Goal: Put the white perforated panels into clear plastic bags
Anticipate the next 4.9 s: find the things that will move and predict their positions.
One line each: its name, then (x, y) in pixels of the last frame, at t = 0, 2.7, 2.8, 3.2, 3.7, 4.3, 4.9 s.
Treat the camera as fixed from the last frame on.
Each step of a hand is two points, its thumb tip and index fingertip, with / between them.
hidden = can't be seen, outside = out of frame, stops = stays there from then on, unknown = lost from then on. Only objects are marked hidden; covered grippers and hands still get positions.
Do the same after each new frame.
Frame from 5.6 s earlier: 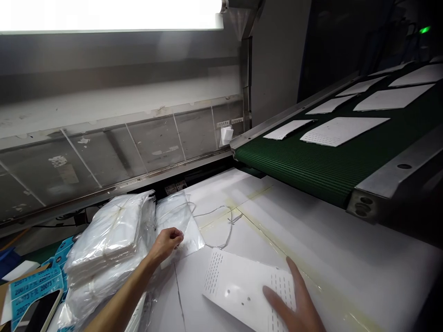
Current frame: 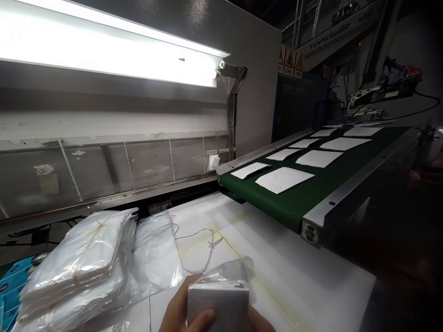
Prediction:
white perforated panel: (218, 310) outside outside outside stops
clear plastic bag: (219, 295) outside outside outside stops
wide white perforated panel: (284, 179) (284, 179) (284, 179) (284, 179) (284, 179) (282, 176) outside
narrow white perforated panel: (249, 170) (249, 170) (249, 170) (249, 170) (249, 170) (236, 173) outside
left hand: (211, 306)/(209, 282) outside outside unknown

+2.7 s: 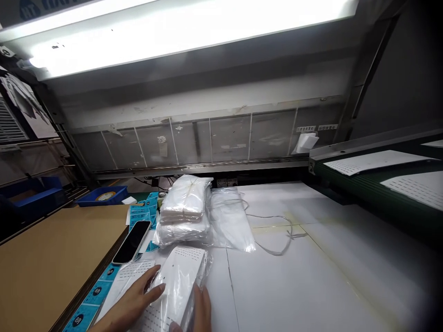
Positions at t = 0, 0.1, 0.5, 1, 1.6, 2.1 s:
white perforated panel: (173, 290) (174, 287) (185, 263) stops
clear plastic bag: (177, 288) (178, 285) (187, 263) stops
wide white perforated panel: (419, 189) (419, 189) (419, 189) (419, 189) outside outside
narrow white perforated panel: (374, 161) (374, 161) (374, 161) (374, 161) (364, 160) (273, 302)

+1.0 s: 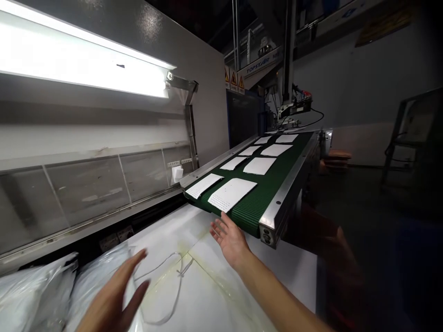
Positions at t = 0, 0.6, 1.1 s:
wide white perforated panel: (232, 193) (225, 193) outside
narrow white perforated panel: (204, 184) (197, 185) outside
right hand: (222, 208)/(220, 212) (224, 214)/(216, 216) (246, 330)/(232, 309)

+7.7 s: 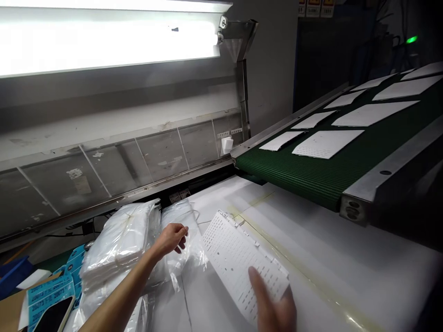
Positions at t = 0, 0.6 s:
wide white perforated panel: (244, 267) (216, 284)
right hand: (252, 266)/(259, 263) (226, 289)/(235, 281)

